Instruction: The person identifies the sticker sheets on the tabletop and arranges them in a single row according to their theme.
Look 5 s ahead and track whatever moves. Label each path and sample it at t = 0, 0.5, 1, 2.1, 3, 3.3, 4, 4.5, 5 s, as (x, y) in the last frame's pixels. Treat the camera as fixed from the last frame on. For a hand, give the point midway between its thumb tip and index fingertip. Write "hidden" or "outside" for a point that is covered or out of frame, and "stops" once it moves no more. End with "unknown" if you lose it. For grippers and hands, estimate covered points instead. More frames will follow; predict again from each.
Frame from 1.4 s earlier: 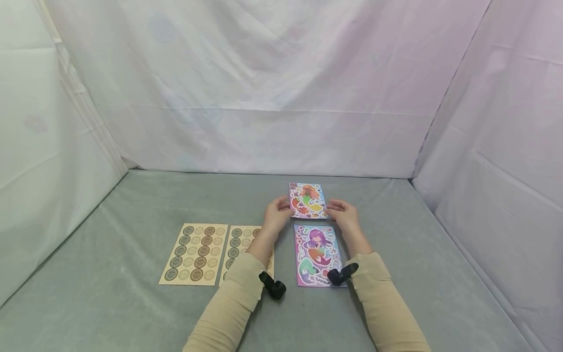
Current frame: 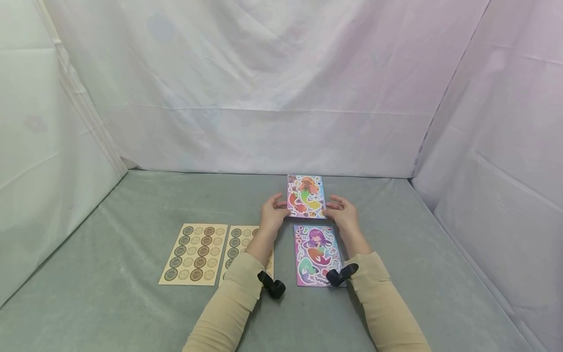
orange-haired mermaid sticker sheet: (306, 197) (309, 194) (311, 192) (322, 193) (339, 205) (343, 210) (354, 220) (358, 225) (362, 232)
left hand: (286, 203) (288, 200) (292, 197) (304, 197) (320, 209) (324, 212) (334, 222) (339, 227) (344, 234)
right hand: (329, 205) (332, 202) (335, 199) (342, 199) (360, 208) (365, 213) (375, 223) (381, 226) (384, 230)

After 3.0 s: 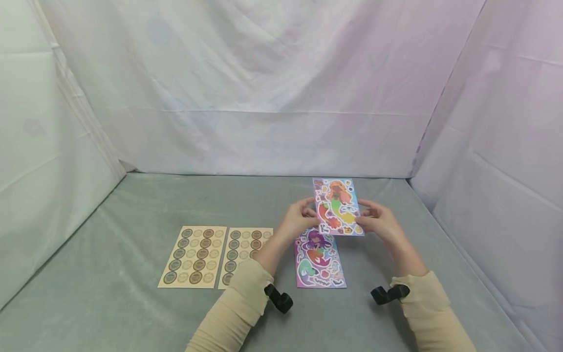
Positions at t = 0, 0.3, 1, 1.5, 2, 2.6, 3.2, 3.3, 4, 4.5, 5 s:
orange-haired mermaid sticker sheet: (338, 205) (342, 211) (353, 221) (357, 225) (361, 232) (364, 240) (365, 246) (365, 247) (365, 250) stops
left hand: (319, 210) (323, 213) (333, 222) (338, 227) (343, 234) (345, 243) (345, 248) (345, 249) (345, 254) stops
right hand: (359, 209) (364, 214) (374, 224) (380, 226) (383, 231) (384, 235) (384, 239) (384, 239) (382, 243) stops

